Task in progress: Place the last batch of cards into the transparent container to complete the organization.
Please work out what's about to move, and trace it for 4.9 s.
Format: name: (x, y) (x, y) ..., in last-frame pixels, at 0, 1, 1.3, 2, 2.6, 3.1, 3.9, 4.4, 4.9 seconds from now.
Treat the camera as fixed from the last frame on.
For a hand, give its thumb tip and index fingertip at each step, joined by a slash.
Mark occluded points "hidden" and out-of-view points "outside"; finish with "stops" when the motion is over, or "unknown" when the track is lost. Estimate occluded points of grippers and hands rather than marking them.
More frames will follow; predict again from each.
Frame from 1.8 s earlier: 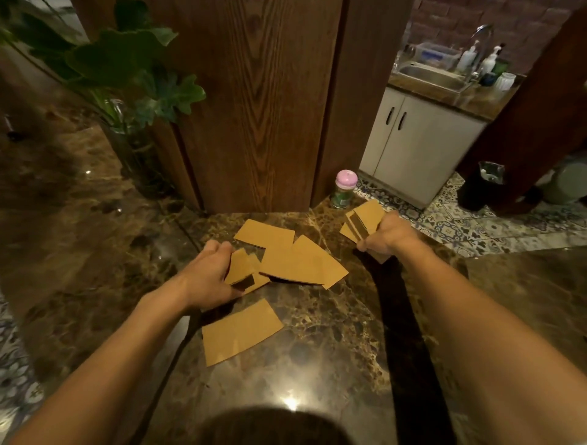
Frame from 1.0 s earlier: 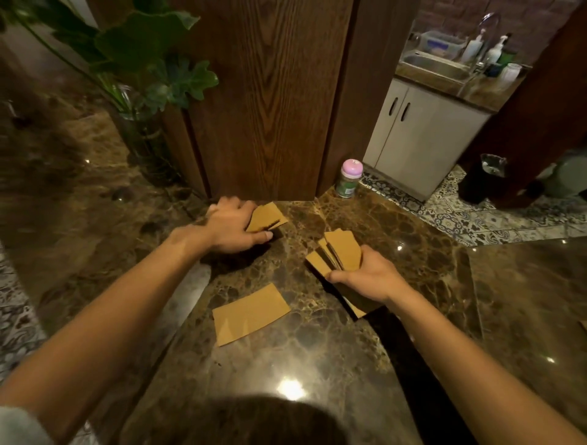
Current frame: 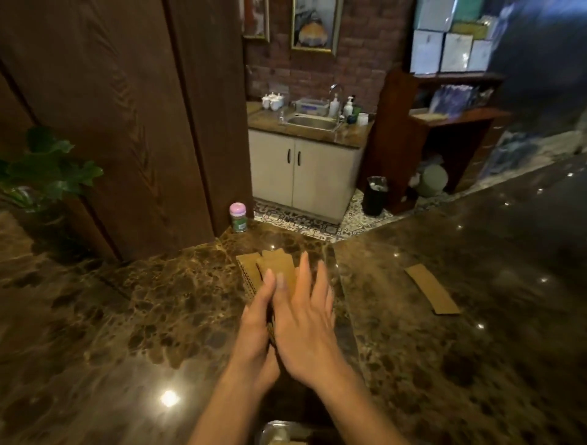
stack of brown cardboard cards: (268, 273) (357, 391) (341, 378) (336, 362) (341, 347) (350, 379) outside outside outside
left hand: (286, 273)/(302, 267) (377, 336)/(367, 298) (366, 361)/(376, 343) (353, 376)/(341, 345) (350, 388)/(321, 330) (351, 391)/(353, 359) outside/(321, 441) outside/(316, 441) outside/(312, 440)
right hand: (281, 276)/(301, 249) outside/(355, 354) outside/(329, 330) (367, 386)/(358, 340) (383, 352)/(383, 323) (382, 400)/(368, 338) outside/(370, 417) outside outside/(387, 430)

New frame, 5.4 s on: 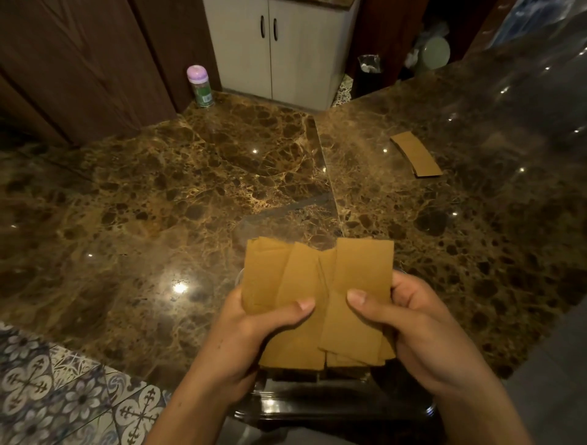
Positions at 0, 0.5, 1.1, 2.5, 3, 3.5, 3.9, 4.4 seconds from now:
stack of brown cardboard cards: (318, 298) (318, 295) (309, 288) (321, 275) (324, 282) (321, 282) (322, 283) (313, 286)
left hand: (314, 309)/(308, 276) (296, 298)/(294, 274) (301, 294)/(280, 262) (299, 274)/(289, 263) (303, 277)/(306, 264) (307, 289)/(291, 264) (309, 297)/(298, 268) (305, 283)/(292, 262)
right hand: (352, 296)/(333, 271) (374, 302)/(353, 277) (350, 290)/(339, 264) (358, 275)/(351, 258) (356, 277)/(344, 250) (366, 275)/(350, 253) (356, 279)/(342, 251) (338, 296)/(329, 268)

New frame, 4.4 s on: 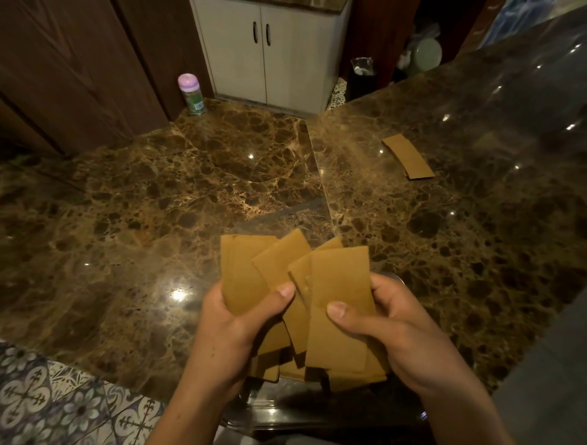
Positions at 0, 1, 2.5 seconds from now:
left hand: (293, 292)/(281, 270) (296, 291)/(278, 270) (273, 278)/(277, 263)
right hand: (327, 304)/(319, 275) (330, 300)/(314, 270) (343, 278)/(327, 258)

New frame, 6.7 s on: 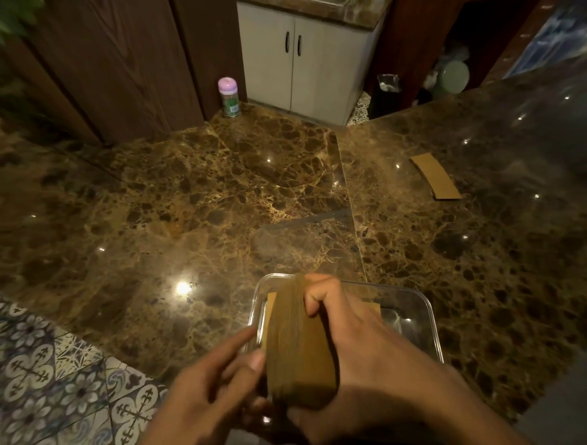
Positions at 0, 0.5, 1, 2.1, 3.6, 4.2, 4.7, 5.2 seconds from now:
stack of brown cardboard cards: hidden (282, 339) (307, 334) (323, 332) (310, 320) stops
thin stack of brown cardboard sleeves: (437, 176) (437, 176) (437, 176) (437, 176) (443, 165) (427, 159) (436, 178) (397, 251)

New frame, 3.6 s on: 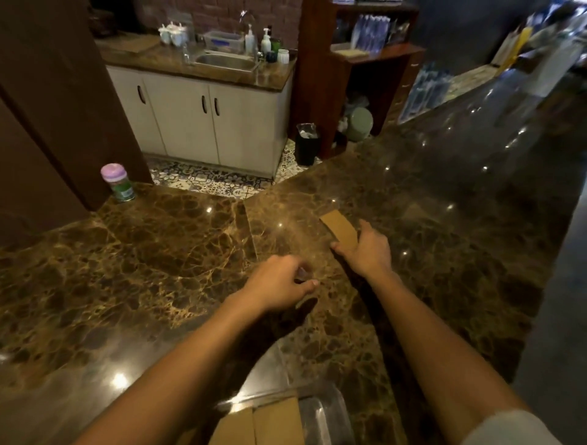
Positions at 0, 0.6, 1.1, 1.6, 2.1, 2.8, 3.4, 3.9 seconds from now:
thin stack of brown cardboard sleeves: (342, 230) (322, 231) (294, 301) outside outside outside outside outside
left hand: (319, 282)/(312, 272) (323, 227)/(319, 234) (307, 279)/(296, 232) (219, 401)/(240, 330) outside outside outside (197, 297)/(175, 329)
right hand: (332, 244)/(360, 227) (320, 235)/(328, 230) (300, 380)/(292, 286) outside/(229, 402) outside outside outside (271, 280)/(273, 319)

